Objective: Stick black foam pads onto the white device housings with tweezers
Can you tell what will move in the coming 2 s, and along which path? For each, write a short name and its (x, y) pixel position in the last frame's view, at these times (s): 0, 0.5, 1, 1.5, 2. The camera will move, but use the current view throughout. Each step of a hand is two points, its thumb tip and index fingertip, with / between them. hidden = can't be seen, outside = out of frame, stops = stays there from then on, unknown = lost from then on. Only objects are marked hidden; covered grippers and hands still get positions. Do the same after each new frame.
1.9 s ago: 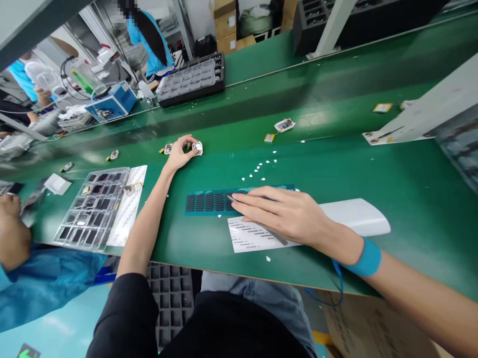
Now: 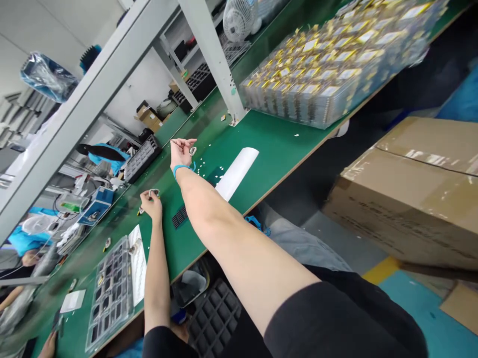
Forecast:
white device housing with yellow battery: (153, 192) (244, 282) (238, 276) (167, 194) (177, 199)
left hand: (151, 184)/(150, 188) (238, 274)/(241, 270) (224, 265)/(224, 252) (165, 188)/(168, 188) (174, 194)/(180, 194)
right hand: (191, 133)/(187, 132) (174, 150)/(170, 149) (172, 173)/(165, 171) (173, 168)/(168, 170) (187, 195)/(189, 197)

